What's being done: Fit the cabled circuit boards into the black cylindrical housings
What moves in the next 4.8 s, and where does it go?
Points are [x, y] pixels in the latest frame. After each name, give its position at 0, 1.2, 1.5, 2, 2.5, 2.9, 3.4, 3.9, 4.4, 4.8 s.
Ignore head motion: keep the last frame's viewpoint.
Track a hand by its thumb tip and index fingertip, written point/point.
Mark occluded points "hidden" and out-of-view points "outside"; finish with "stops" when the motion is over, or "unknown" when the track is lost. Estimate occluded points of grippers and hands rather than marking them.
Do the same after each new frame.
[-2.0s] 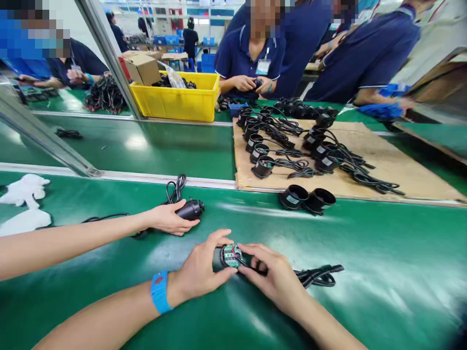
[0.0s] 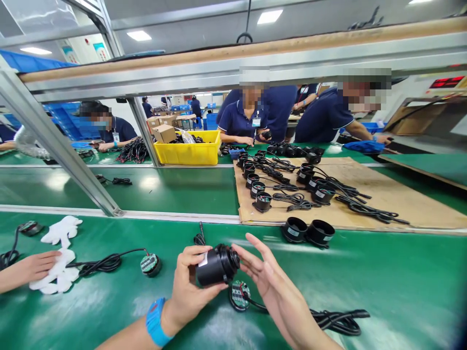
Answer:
assembled black cylindrical pump with cable: [217, 266] [220, 274] [221, 274] [212, 267] [216, 274] [221, 282] [221, 281] [222, 279] [220, 279] [223, 282]
left hand: [223, 283]/[203, 260] [221, 289]/[222, 256] [222, 290]/[223, 257] [215, 277]/[211, 247] [216, 286]/[218, 254] [220, 295]/[223, 262] [220, 293]/[224, 261] [217, 293]/[228, 260] [216, 294]/[226, 260] [215, 299]/[228, 265]
right hand: [267, 261]/[247, 237] [236, 283]/[232, 261] [236, 279]/[232, 260] [266, 292]/[249, 246] [238, 286]/[235, 254] [232, 293]/[234, 271] [234, 294]/[230, 268] [243, 290]/[232, 273] [238, 287]/[229, 266] [232, 294]/[230, 275]

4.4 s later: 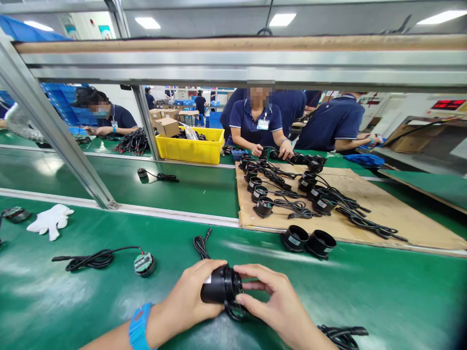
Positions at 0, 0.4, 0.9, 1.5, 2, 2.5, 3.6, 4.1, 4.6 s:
assembled black cylindrical pump with cable: [221, 285] [224, 289] [222, 285] [213, 270] [216, 277] [232, 219] [271, 148] [267, 146] [308, 103]
round green circuit board with black cable: [142, 174] [142, 174] [142, 174] [142, 174] [142, 174] [142, 174] [183, 173] [188, 171] [199, 152]
left hand: [214, 299]/[227, 264] [213, 305]/[229, 270] [213, 299]/[228, 267] [215, 279]/[216, 250] [218, 286]/[221, 256] [254, 235]/[236, 203] [188, 175]/[186, 171] [193, 171]/[190, 163] [206, 154]/[203, 140]
right hand: [239, 295]/[231, 272] [234, 303]/[231, 281] [234, 300]/[231, 276] [272, 274]/[250, 244] [239, 304]/[239, 247] [242, 256]/[224, 215] [272, 142]/[266, 149] [268, 139]/[263, 145] [299, 114]/[295, 114]

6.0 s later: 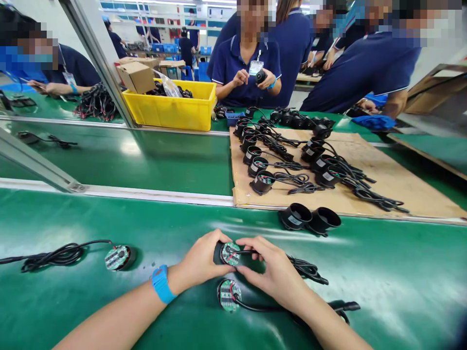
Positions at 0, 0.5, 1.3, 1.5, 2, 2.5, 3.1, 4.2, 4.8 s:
round green circuit board with black cable: [230, 254] [230, 253] [243, 263] [300, 265] [404, 244] [240, 261] [237, 260] [221, 240] [224, 247]
black cylindrical housing: [296, 217] [296, 217] [296, 217] [296, 217] [264, 228] [228, 255] [229, 255] [222, 238] [227, 241]
left hand: [231, 269]/[230, 245] [231, 271]/[228, 244] [229, 257]/[233, 224] [273, 236]/[275, 202] [263, 245]/[271, 212] [239, 281]/[240, 243] [243, 286]/[241, 244] [233, 257]/[224, 222] [237, 262]/[227, 225]
right hand: [241, 266]/[235, 245] [227, 266]/[232, 245] [240, 276]/[237, 253] [285, 268]/[287, 244] [355, 241]/[363, 222] [239, 267]/[240, 243] [236, 266]/[235, 245] [267, 244]/[266, 241] [268, 244]/[273, 244]

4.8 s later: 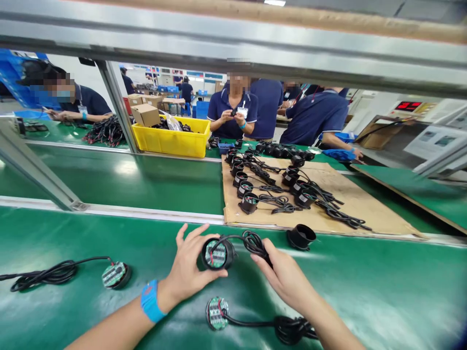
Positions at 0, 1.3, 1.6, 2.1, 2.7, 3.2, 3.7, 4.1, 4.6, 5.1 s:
round green circuit board with black cable: [216, 254] [219, 255] [219, 258] [219, 260] [224, 265] [232, 275] [232, 275] [226, 270] stops
black cylindrical housing: [219, 255] [220, 255] [220, 259] [218, 261] [224, 265] [233, 278] [232, 277] [226, 270] [229, 273] [229, 273]
left hand: [228, 274]/[219, 239] [226, 282]/[223, 248] [225, 286]/[222, 251] [224, 284]/[223, 245] [230, 286]/[228, 258] [231, 293]/[228, 273] [229, 287]/[228, 274] [233, 289]/[226, 271] [233, 294]/[229, 255] [235, 299]/[228, 261]
right hand: [253, 254]/[258, 255] [251, 246]/[256, 247] [253, 248]/[257, 249] [261, 277]/[258, 254] [229, 282]/[230, 249] [236, 292]/[242, 263] [239, 286]/[237, 265] [237, 275]/[231, 267] [235, 269]/[228, 257] [239, 266]/[229, 260]

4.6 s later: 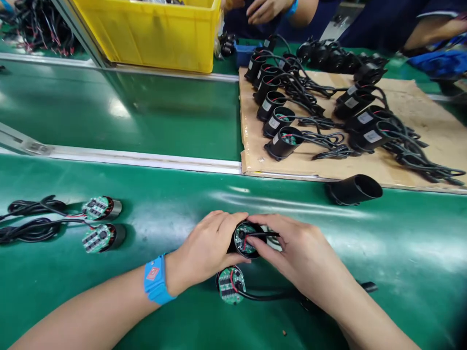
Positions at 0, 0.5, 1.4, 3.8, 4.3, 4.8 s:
round green circuit board with black cable: [247, 238] [243, 239] [246, 241] [378, 152] [399, 158] [399, 158]
black cylindrical housing: [247, 239] [246, 241] [247, 244] [369, 158] [387, 162] [387, 162]
black cylindrical housing: [354, 191] [354, 191] [354, 191] [354, 191] [354, 191] [341, 193]
left hand: [249, 258]/[247, 217] [252, 265]/[246, 224] [237, 249]/[248, 224] unknown
right hand: [255, 234]/[246, 220] [262, 233]/[248, 224] [247, 255]/[247, 237] [412, 163]/[424, 162] [430, 174]/[404, 184] [350, 193]/[344, 175]

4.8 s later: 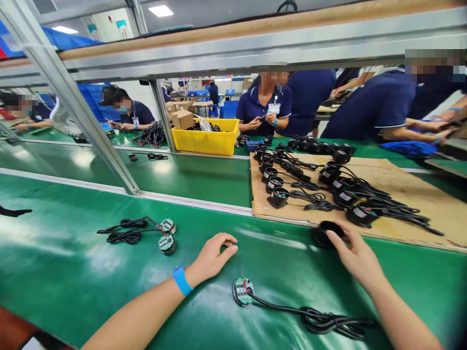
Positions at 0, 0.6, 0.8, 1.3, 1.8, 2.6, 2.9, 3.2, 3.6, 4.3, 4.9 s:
round green circuit board with black cable: [243, 291] [244, 289] [244, 290] [241, 289] [242, 289] [242, 295] [267, 291] [260, 284] [255, 287] [276, 285] [251, 272]
black cylindrical housing: [328, 234] [235, 241] [236, 241] [236, 241] [236, 241] [236, 241] [242, 273] [248, 292] [250, 292] [262, 279] [247, 271]
left hand: [237, 246]/[238, 243] [233, 255]/[227, 230] [231, 288]/[239, 258] [246, 313]/[248, 278] [244, 309]/[247, 276] [240, 268]/[226, 221] [241, 302]/[245, 254] [248, 322]/[257, 274] [247, 326]/[256, 275] [239, 272]/[229, 230] [237, 257]/[229, 232]
right hand: [327, 230]/[327, 221] [240, 315]/[247, 283] [253, 302]/[240, 273] [250, 307]/[248, 277] [248, 308]/[247, 283] [245, 312]/[240, 282] [266, 307]/[268, 276] [260, 299]/[263, 273] [256, 303]/[258, 280] [259, 289]/[265, 258] [256, 288]/[259, 260]

